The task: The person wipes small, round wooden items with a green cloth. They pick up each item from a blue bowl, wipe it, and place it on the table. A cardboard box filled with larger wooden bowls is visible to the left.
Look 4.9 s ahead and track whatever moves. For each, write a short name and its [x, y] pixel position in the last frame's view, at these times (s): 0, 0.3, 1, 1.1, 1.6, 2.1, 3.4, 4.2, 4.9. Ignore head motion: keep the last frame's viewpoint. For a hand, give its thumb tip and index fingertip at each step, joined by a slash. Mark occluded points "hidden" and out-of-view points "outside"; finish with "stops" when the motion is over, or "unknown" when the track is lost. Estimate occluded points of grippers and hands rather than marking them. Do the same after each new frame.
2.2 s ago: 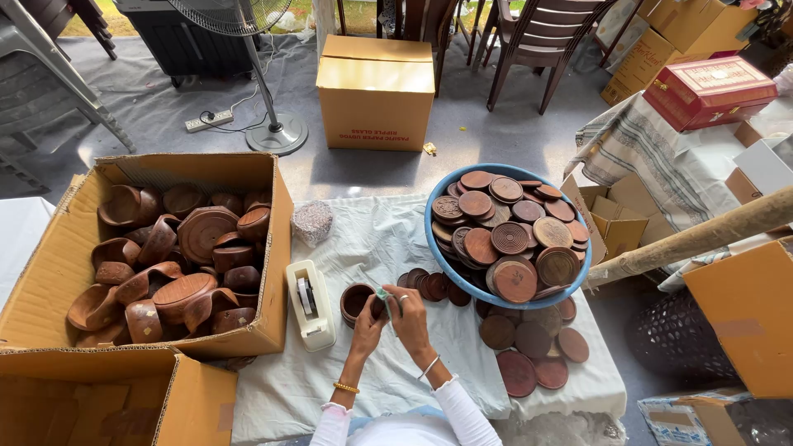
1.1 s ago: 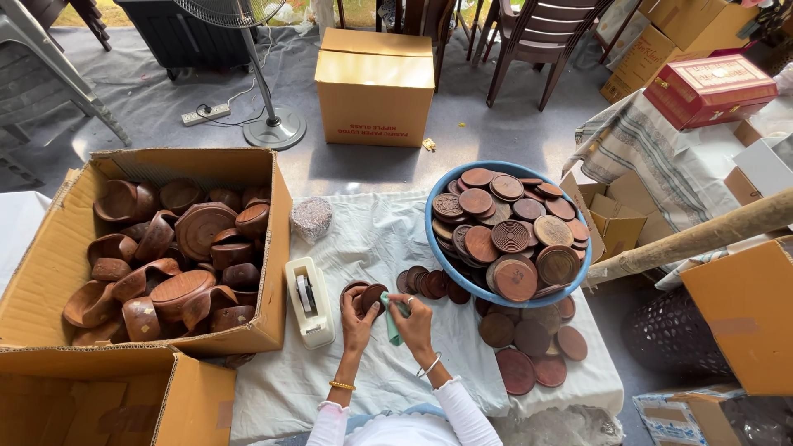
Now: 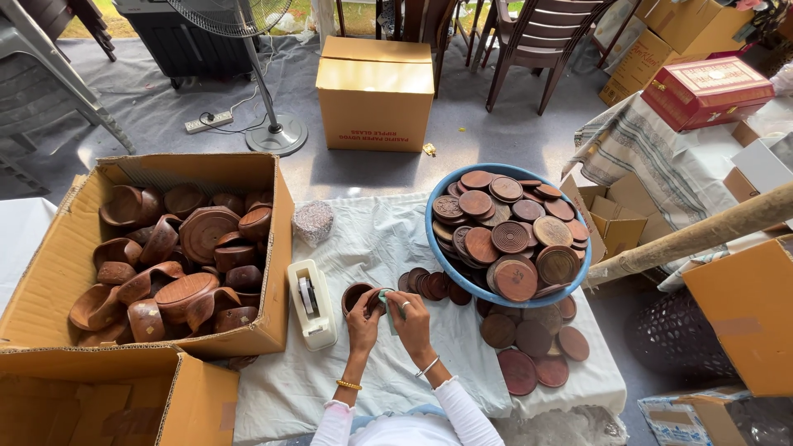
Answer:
green cloth: [389, 311] [395, 321] [385, 330] [394, 321] [376, 293] [365, 303] [362, 301] [368, 293] [372, 294]
left hand: [383, 303]/[381, 288] [376, 297]/[368, 286] [363, 297]/[353, 286] [358, 300]/[349, 286] [353, 286]/[386, 277] [354, 287]/[381, 275] [358, 289]/[378, 276] [381, 313]/[381, 308] [379, 310]/[382, 302]
right hand: [389, 301]/[388, 292] [394, 301]/[394, 293] [384, 310]/[384, 304] [395, 300]/[396, 292] [382, 303]/[379, 290] [374, 316]/[364, 299] [360, 333]/[363, 291] [379, 304]/[367, 288] [379, 310]/[363, 297]

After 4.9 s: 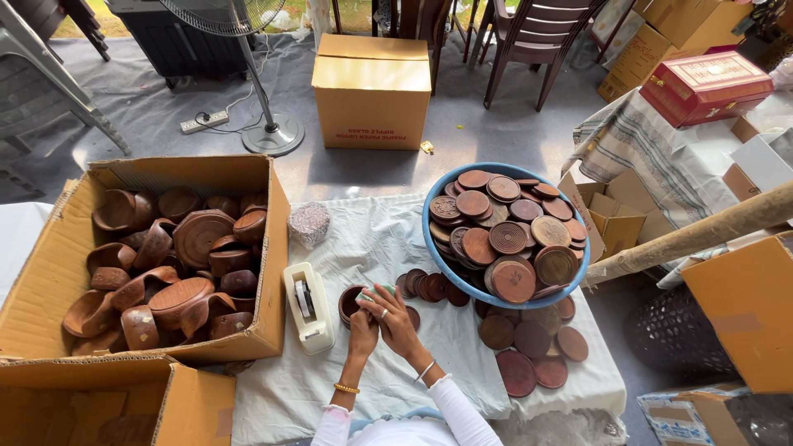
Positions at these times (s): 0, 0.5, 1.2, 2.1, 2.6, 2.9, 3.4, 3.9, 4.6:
green cloth: [368, 297] [396, 300] [395, 306] [381, 309] [373, 309] [375, 300] [373, 298] [380, 302] [433, 313]
round dark wooden coaster: hidden [386, 296] [380, 301] [361, 304] [368, 312] [370, 306] [369, 309] [370, 313] [356, 307]
left hand: [376, 312]/[379, 304] [388, 304]/[388, 292] [386, 309]/[381, 298] [367, 299]/[358, 290] [360, 301]/[388, 292] [355, 292]/[383, 279] [358, 294]/[387, 282] [356, 297]/[381, 283] [347, 306]/[342, 307]
right hand: [375, 313]/[358, 300] [393, 298]/[400, 281] [388, 304]/[390, 282] [375, 315]/[379, 289] [374, 315]/[374, 292] [376, 314]/[377, 289] [377, 304]/[378, 283] [382, 306]/[373, 291] [429, 312]/[428, 302]

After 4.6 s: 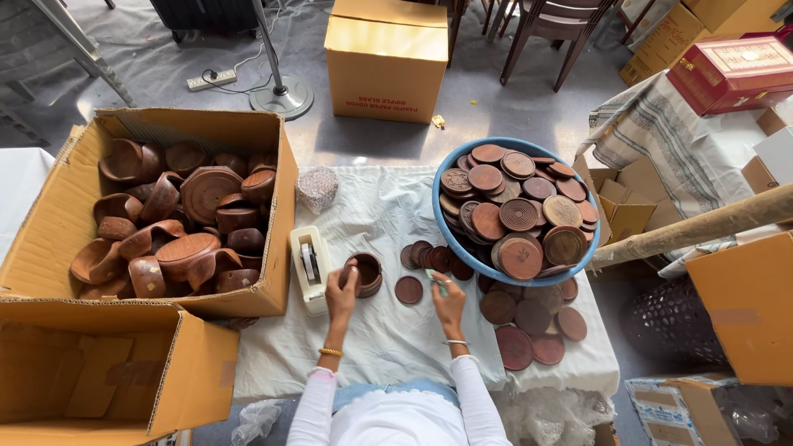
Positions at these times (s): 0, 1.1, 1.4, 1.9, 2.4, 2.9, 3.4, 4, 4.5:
green cloth: [437, 282] [448, 296] [414, 276] [404, 292] [404, 289] [428, 293] [416, 283] [378, 277] [385, 275]
round reddish-brown wooden coaster: [409, 290] [409, 290] [409, 290] [402, 294] [399, 290] [396, 289] [403, 283] [393, 279] [382, 275]
left hand: [353, 269]/[348, 271] [353, 270]/[361, 262] [369, 281]/[369, 265] [382, 294]/[374, 267] [405, 294]/[393, 273] [403, 309]/[399, 284] [391, 279]/[404, 278] [367, 272]/[403, 269] [371, 272]/[390, 268]
right hand: [434, 281]/[434, 272] [451, 289]/[453, 283] [417, 280]/[418, 272] [393, 303]/[410, 278] [402, 290]/[407, 274] [428, 290]/[435, 280] [418, 289]/[418, 270] [383, 289]/[384, 265] [386, 285]/[386, 262]

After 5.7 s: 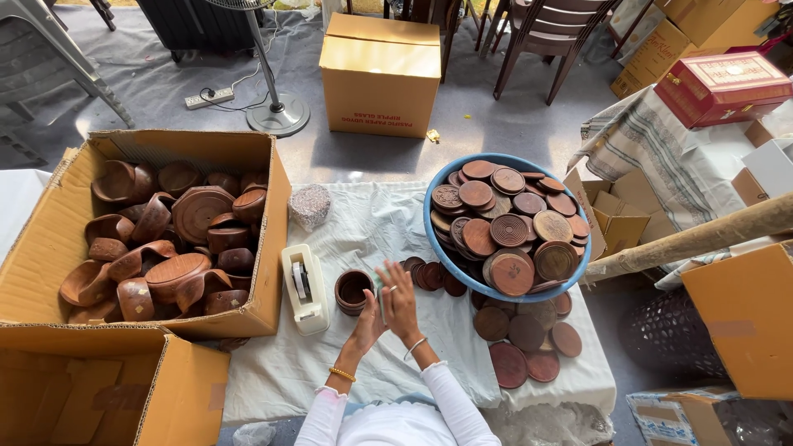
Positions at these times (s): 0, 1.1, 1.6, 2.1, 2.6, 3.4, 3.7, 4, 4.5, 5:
green cloth: [379, 299] [378, 282] [368, 285] [367, 281] [371, 282] [376, 283] [373, 281] [370, 284] stops
left hand: [364, 291]/[391, 282] [350, 287]/[385, 277] [347, 284]/[383, 273] [347, 282]/[377, 270] [356, 282]/[393, 282] [348, 278]/[387, 271] [354, 283]/[389, 276] [356, 284]/[388, 275] [348, 283]/[385, 278] [356, 288]/[383, 273]
right hand: [381, 287]/[376, 267] [379, 294]/[373, 273] [375, 298]/[366, 278] [374, 296]/[368, 273] [377, 289]/[375, 266] [379, 298]/[373, 276] [378, 294]/[373, 273] [384, 285]/[383, 263] [373, 299]/[364, 279] [383, 284]/[382, 262]

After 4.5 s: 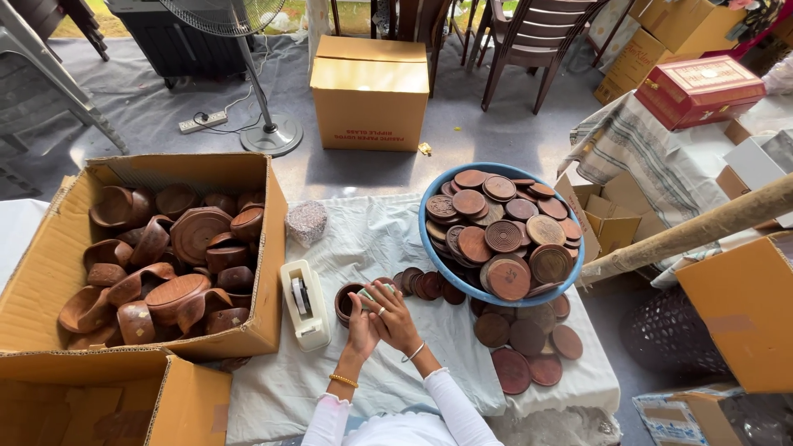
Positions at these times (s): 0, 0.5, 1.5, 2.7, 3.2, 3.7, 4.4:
green cloth: [365, 301] [369, 298] [376, 292] [399, 293] [395, 285] [377, 298] [374, 299]
round reddish-brown wooden coaster: [379, 298] [378, 298] [373, 291] [393, 306] [388, 300] [381, 308] [374, 310]
left hand: [349, 294]/[385, 288] [357, 298]/[383, 283] [352, 294]/[378, 280] [398, 315]/[398, 298] [388, 308]/[389, 300] [384, 311]/[386, 305] [378, 310]/[378, 306]
right hand: [374, 309]/[364, 289] [383, 293]/[381, 272] [377, 308]/[377, 282] [405, 289]/[398, 277] [399, 284]/[391, 277] [383, 300]/[374, 290] [385, 304]/[374, 287]

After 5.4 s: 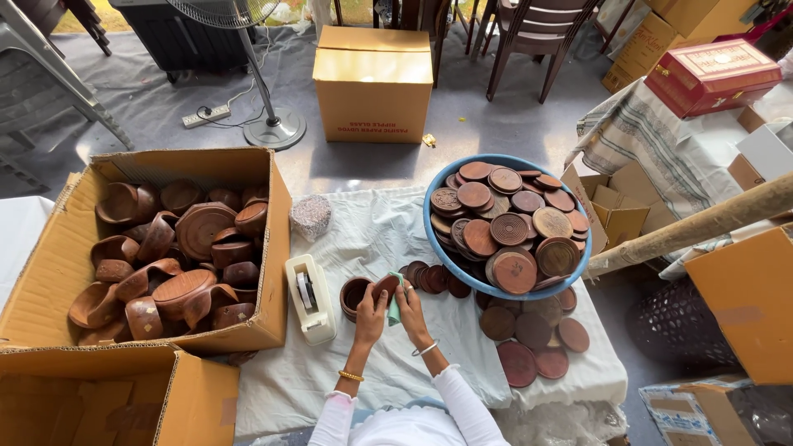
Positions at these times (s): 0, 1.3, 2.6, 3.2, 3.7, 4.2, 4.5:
green cloth: [395, 304] [373, 284] [390, 294] [384, 288] [369, 288] [374, 286] [384, 282]
round reddish-brown wooden coaster: [385, 289] [377, 298] [377, 288] [371, 292] [369, 299] [372, 299] [369, 289]
right hand: [397, 286]/[393, 276] [381, 294]/[371, 278] [389, 289]/[389, 269] [385, 293]/[380, 271] [383, 299]/[367, 280] [387, 297]/[378, 276] [382, 293]/[378, 268]

